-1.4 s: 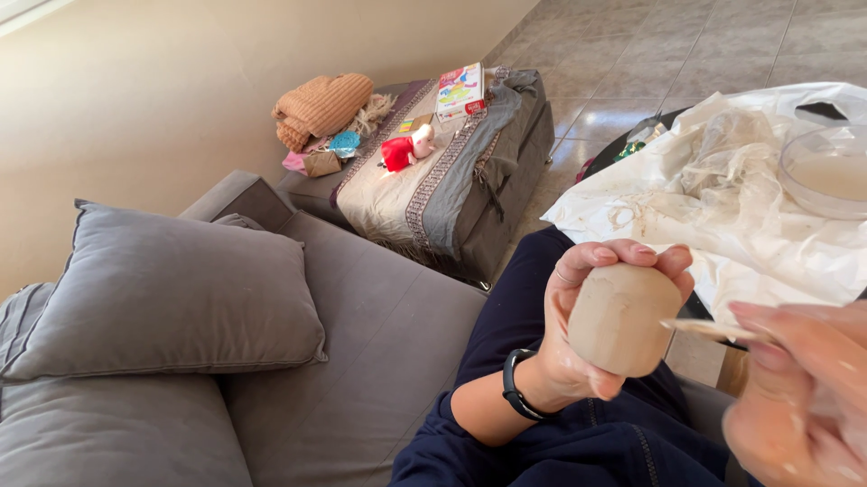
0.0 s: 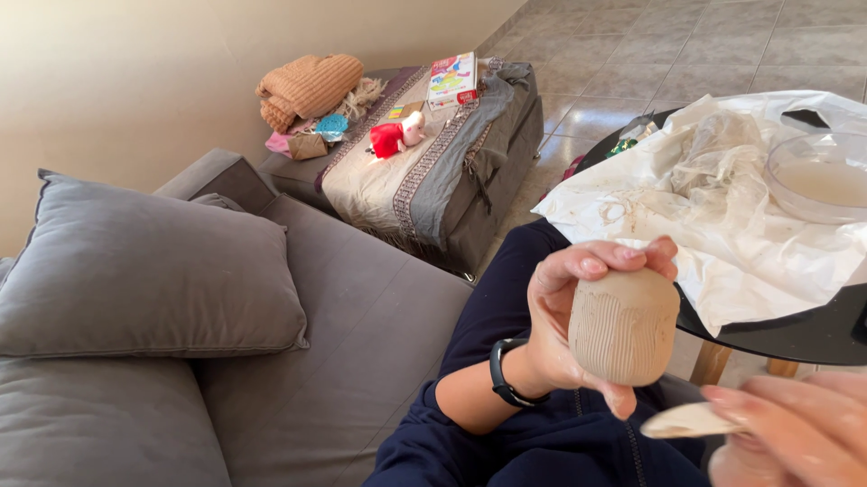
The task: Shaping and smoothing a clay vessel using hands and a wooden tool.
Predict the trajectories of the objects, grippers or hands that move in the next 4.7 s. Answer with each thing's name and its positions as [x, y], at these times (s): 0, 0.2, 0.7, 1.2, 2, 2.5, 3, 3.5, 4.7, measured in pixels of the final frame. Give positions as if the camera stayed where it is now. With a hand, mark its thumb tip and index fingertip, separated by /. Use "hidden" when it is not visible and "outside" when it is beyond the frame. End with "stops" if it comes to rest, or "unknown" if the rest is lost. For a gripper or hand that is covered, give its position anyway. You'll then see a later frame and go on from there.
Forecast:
small beige clay vessel: [623, 326] [643, 353] [650, 359] [629, 339] [641, 344] [629, 337] [629, 335] [619, 327] [601, 230]
wooden sculpting tool: [698, 421] [772, 361] [728, 391] [748, 424] [728, 365] [710, 420] [734, 346] [676, 395] [856, 368]
left hand: [616, 410]/[598, 281] [628, 423]/[628, 303] [609, 409]/[644, 304] [622, 414]/[622, 286] [619, 409]/[637, 298] [607, 404]/[624, 286] [616, 414]/[623, 287] [611, 409]/[612, 281] [569, 209]/[626, 209]
right hand: [747, 406]/[734, 391] [811, 372]/[796, 359] [785, 388]/[772, 375] [789, 412]/[784, 380] [797, 369]/[767, 344] [772, 408]/[746, 391] [784, 346]/[770, 318] [735, 386]/[712, 362] outside/[860, 357]

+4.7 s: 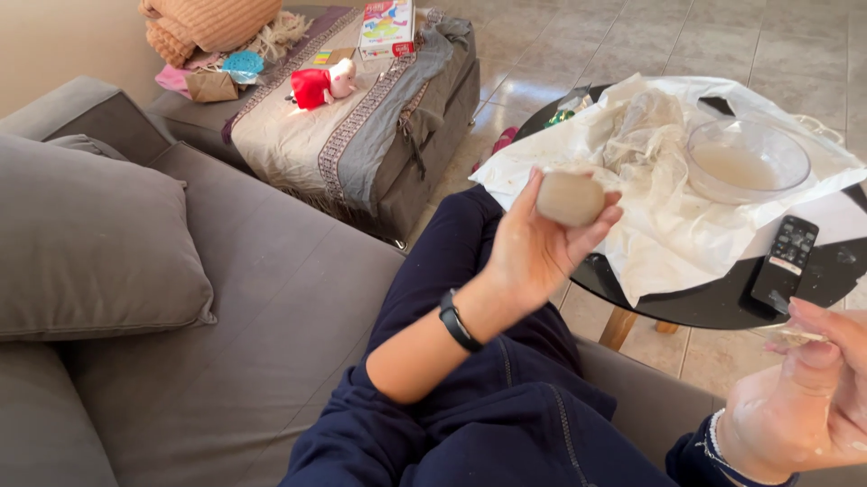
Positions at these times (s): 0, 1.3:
small beige clay vessel: [570, 199] [631, 336]
left hand: [540, 174]/[596, 178] [613, 411]/[615, 269]

